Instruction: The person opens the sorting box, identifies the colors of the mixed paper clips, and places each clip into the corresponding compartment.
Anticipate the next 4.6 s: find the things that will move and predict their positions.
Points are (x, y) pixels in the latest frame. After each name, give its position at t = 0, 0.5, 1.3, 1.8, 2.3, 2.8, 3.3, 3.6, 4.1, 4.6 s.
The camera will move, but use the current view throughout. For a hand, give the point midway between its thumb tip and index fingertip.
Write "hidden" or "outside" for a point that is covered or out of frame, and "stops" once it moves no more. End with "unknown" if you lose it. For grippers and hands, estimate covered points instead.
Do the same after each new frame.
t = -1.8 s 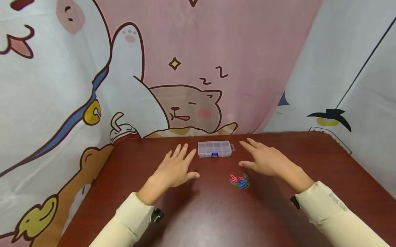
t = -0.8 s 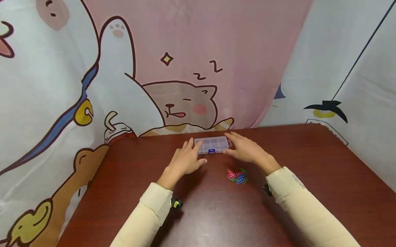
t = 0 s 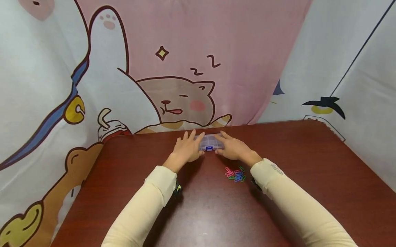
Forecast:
left hand: (209, 143) (207, 143) (207, 143) (207, 143) (207, 143) (207, 143) (207, 143) (207, 143) (206, 142) (200, 142)

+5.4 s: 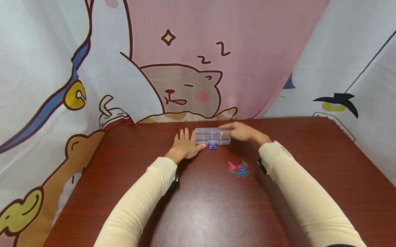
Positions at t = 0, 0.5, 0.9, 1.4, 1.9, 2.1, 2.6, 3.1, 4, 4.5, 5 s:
right hand: (224, 131) (228, 118) unknown

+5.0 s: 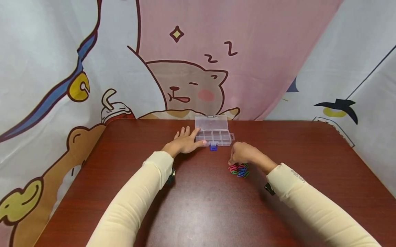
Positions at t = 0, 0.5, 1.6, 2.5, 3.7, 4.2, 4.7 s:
pink paper clip: (231, 164) (231, 164) (229, 153) (228, 130) (224, 134) stops
right hand: (236, 164) (236, 164) (233, 151) (233, 130) (233, 130) (233, 131) (233, 138)

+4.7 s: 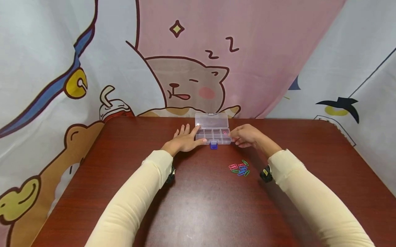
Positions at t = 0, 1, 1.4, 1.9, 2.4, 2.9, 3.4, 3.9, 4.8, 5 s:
pink paper clip: (232, 166) (232, 166) (232, 166) (232, 166) (232, 166) (231, 165) (231, 164) (232, 165) (230, 161) (231, 157)
right hand: (234, 136) (235, 162) (235, 163) (238, 164) (238, 164) (237, 164) (237, 164) (238, 165) (238, 162) (238, 157)

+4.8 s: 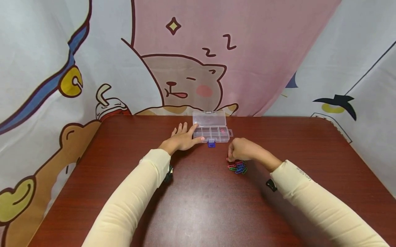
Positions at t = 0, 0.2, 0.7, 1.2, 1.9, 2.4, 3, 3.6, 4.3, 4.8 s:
pink paper clip: (228, 159) (229, 155) (228, 148) (230, 143) (227, 131) (225, 127) (223, 131) stops
right hand: (235, 160) (236, 156) (236, 149) (236, 143) (232, 134) (231, 127) (232, 129) (234, 131) (237, 141) (237, 154)

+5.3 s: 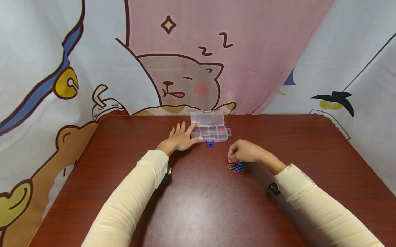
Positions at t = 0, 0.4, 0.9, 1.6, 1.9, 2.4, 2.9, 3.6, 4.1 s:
pink paper clip: (231, 165) (230, 165) (229, 164) (228, 161) (227, 162) (227, 161) (226, 148) (222, 124) (220, 129)
right hand: (235, 161) (235, 165) (235, 164) (234, 161) (234, 161) (234, 161) (234, 148) (227, 124) (228, 125)

